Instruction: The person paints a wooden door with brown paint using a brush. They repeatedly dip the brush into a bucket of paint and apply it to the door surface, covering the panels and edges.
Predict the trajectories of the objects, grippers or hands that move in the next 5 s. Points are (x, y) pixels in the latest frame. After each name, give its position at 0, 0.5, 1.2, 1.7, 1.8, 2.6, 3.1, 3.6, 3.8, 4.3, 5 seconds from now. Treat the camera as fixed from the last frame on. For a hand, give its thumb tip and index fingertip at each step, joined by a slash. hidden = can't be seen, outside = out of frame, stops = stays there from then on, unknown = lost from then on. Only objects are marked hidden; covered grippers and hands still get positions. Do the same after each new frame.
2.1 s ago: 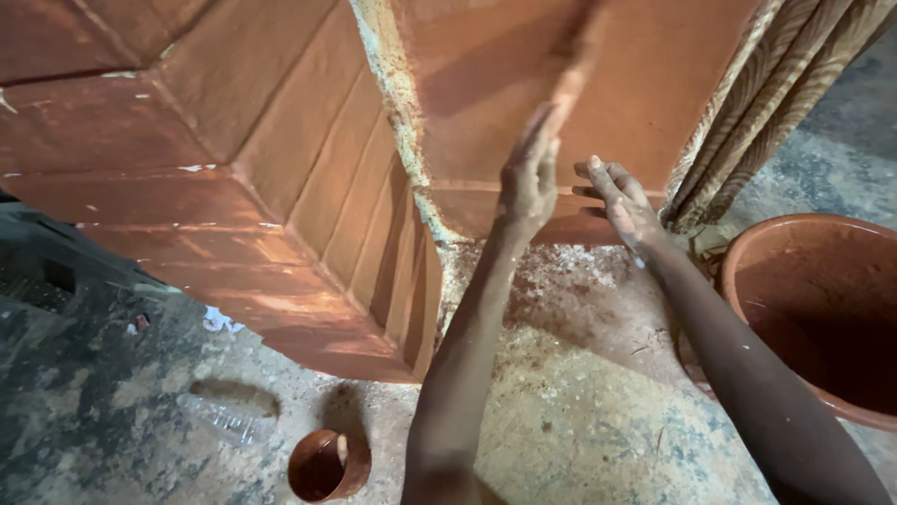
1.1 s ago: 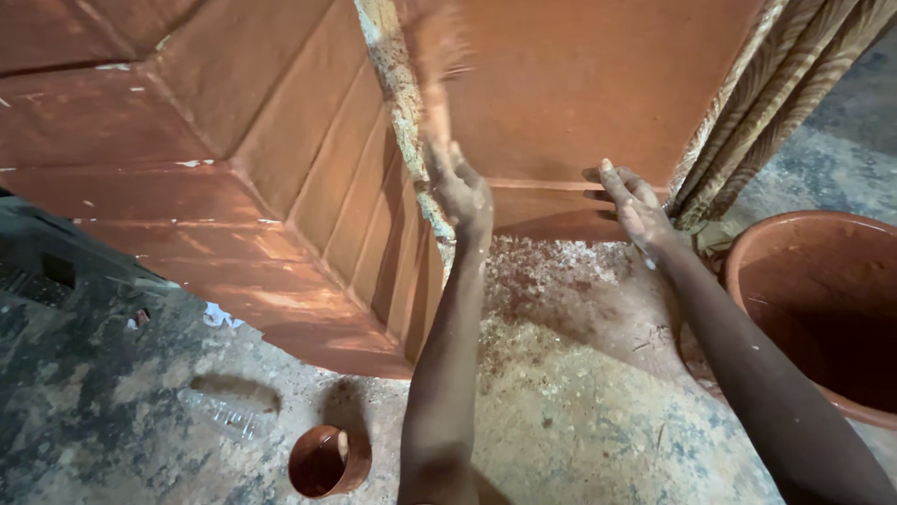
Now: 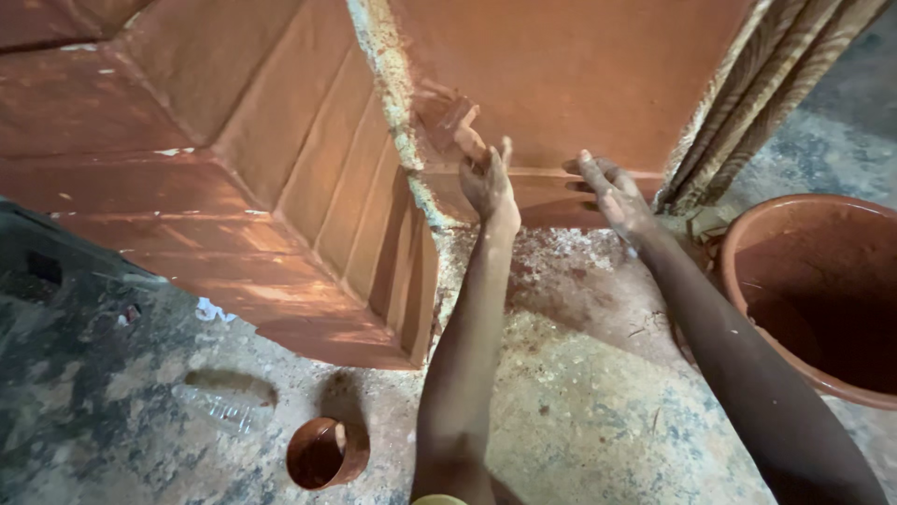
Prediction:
paint-covered wooden paintbrush: (462, 129) (543, 105) (518, 97) (406, 100) (420, 102) (629, 73) (624, 55) (768, 28) (720, 25) (771, 23) (753, 51)
left hand: (492, 143)/(486, 139) (558, 154)/(556, 170) (537, 151)/(522, 130) (449, 151)/(415, 143) (473, 141)/(441, 125) (557, 160)/(551, 141) (502, 132)/(492, 124) (492, 136)/(518, 139) (505, 137)/(511, 122) (513, 140)/(508, 125) (517, 143)/(512, 131)
right hand: (587, 155)/(570, 169) (619, 160)/(599, 175) (639, 156)/(618, 176) (649, 157)/(626, 175) (646, 158)/(624, 176) (652, 121)/(661, 115) (608, 119)/(635, 83) (755, 72)/(779, 40) (688, 72)/(719, 39) (749, 43)/(782, 14) (735, 82)/(745, 66)

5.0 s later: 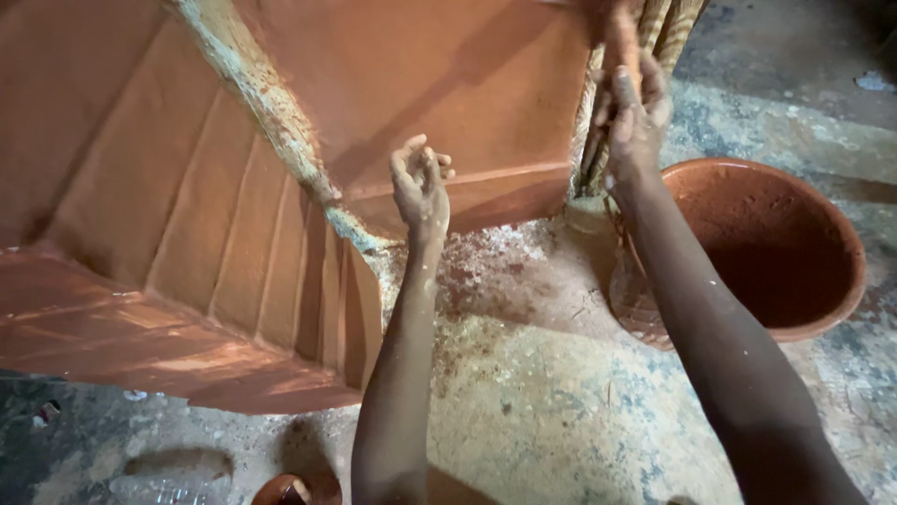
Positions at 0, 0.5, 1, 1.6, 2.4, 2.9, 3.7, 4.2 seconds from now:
paint-covered wooden paintbrush: (622, 34) (508, 95) (525, 111) (587, 99) (603, 94) (573, 105) (559, 106) (509, 151)
left hand: (429, 153)/(421, 142) (438, 155)/(430, 143) (456, 155)/(449, 142) (464, 154)/(455, 141) (511, 144)/(508, 131) (505, 142)/(499, 135) (563, 151)/(547, 134) (550, 184)/(530, 188)
right hand: (613, 65)/(619, 48) (569, 134)/(559, 111) (556, 158)/(552, 135) (589, 152)/(600, 134) (578, 132)/(604, 121) (541, 163)/(577, 135) (559, 164)/(544, 156) (533, 210)/(522, 209)

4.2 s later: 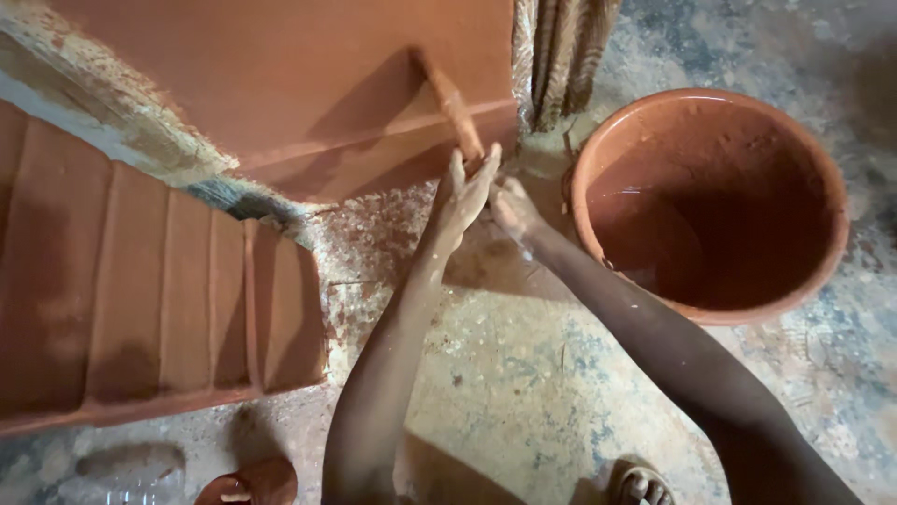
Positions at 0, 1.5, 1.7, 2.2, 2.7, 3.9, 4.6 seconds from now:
paint-covered wooden paintbrush: (453, 107) (527, 34) (530, 108) (535, 31) (561, 19) (490, 109) (448, 151)
left hand: (494, 155)/(477, 156) (458, 127)/(443, 108) (443, 126)/(429, 108) (429, 125)/(412, 109) (428, 125)/(409, 108) (414, 144)/(396, 132) (373, 182)/(366, 188)
right hand: (485, 178)/(475, 175) (560, 76)/(571, 41) (546, 120)/(566, 111) (546, 85)/(568, 47) (558, 42)/outside (518, 156)/(523, 114) (485, 179)/(477, 162)

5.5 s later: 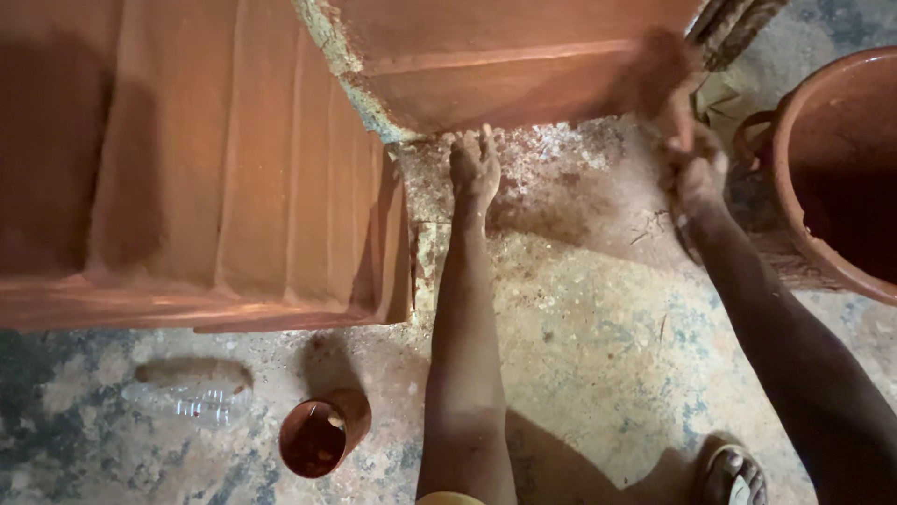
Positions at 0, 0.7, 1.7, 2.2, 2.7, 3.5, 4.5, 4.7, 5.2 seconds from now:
paint-covered wooden paintbrush: (678, 93) (653, 85) (446, 87) (516, 98) (487, 92) (607, 78) (406, 85) (543, 74) (354, 99)
left hand: (487, 127)/(469, 133) (477, 130)/(444, 138) (462, 145)/(451, 140) (500, 153)/(485, 120) (497, 119)/(480, 116) (579, 144)/(568, 94) (457, 128)/(431, 111) (530, 124)/(513, 97) (508, 126)/(489, 99)
right hand: (668, 145)/(689, 124) (641, 130)/(661, 108) (570, 199)/(540, 166) (620, 190)/(587, 157) (602, 194)/(575, 166) (608, 191)/(608, 164) (643, 178)/(626, 144) (635, 163)/(621, 132) (648, 174)/(610, 144)

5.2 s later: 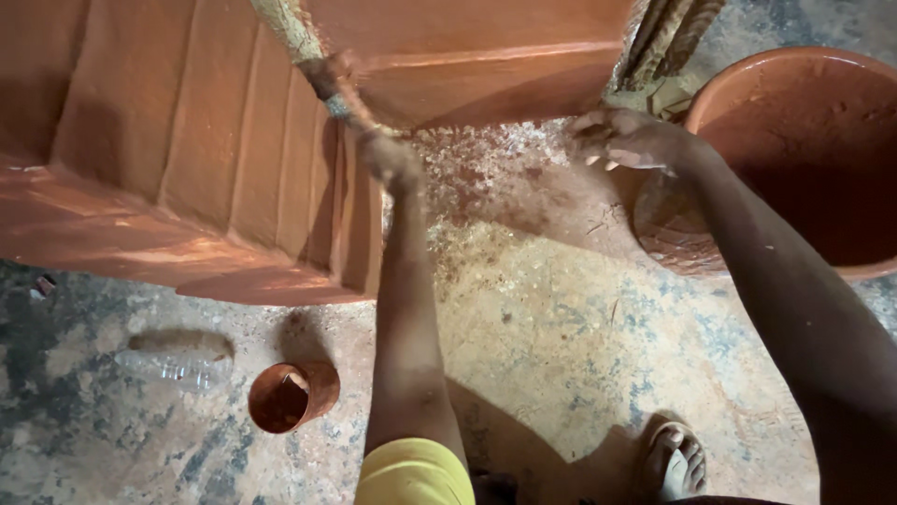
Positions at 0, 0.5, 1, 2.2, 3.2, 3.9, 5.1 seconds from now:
paint-covered wooden paintbrush: (345, 93) (427, 77) (585, 74) (793, 217) outside outside outside
left hand: (483, 118)/(466, 94) (431, 123)/(409, 98) (571, 105)/(555, 63) (676, 141)/(660, 116) (659, 150)/(652, 119) (710, 146)/(709, 165) outside/(635, 28)
right hand: (593, 151)/(567, 129) (554, 151)/(551, 132) (582, 111)/(579, 132) (840, 209)/(836, 209) outside outside outside

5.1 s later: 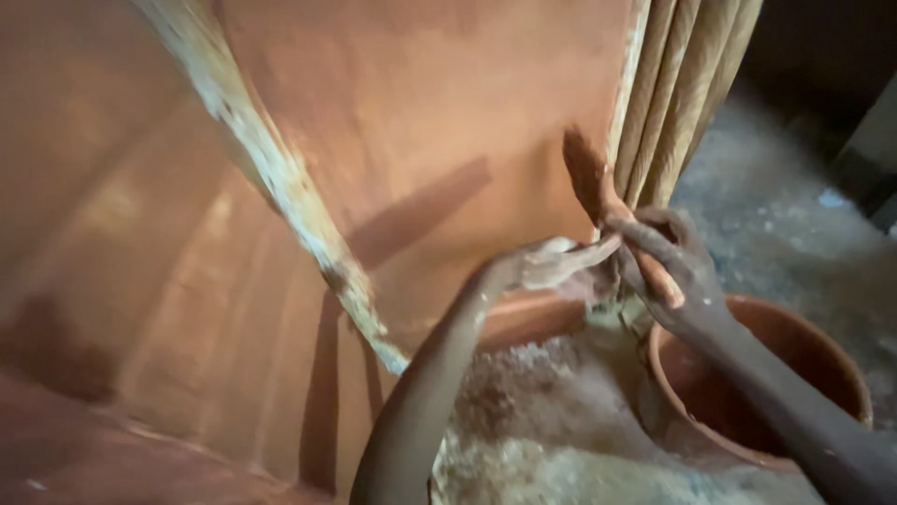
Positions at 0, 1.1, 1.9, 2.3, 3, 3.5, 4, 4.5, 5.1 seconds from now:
paint-covered wooden paintbrush: (617, 210) (613, 106) outside (646, 160) outside (592, 138) (608, 38) (578, 128) (558, 154)
left hand: (614, 246)/(609, 273) (504, 131)/(452, 24) (513, 129)/(466, 15) (520, 123)/(476, 5) (515, 126)/(472, 9) (503, 137)/(467, 8) (461, 103)/(458, 23) (453, 118)/(459, 27) (452, 120)/(460, 32)
right hand: (620, 255)/(619, 217) (663, 175)/(609, 139) (747, 5)/outside (701, 228)/(650, 200) (724, 96)/(666, 55) (647, 164)/(592, 170) (667, 126)/(615, 91) (646, 186)/(586, 161) (600, 196)/(567, 183)

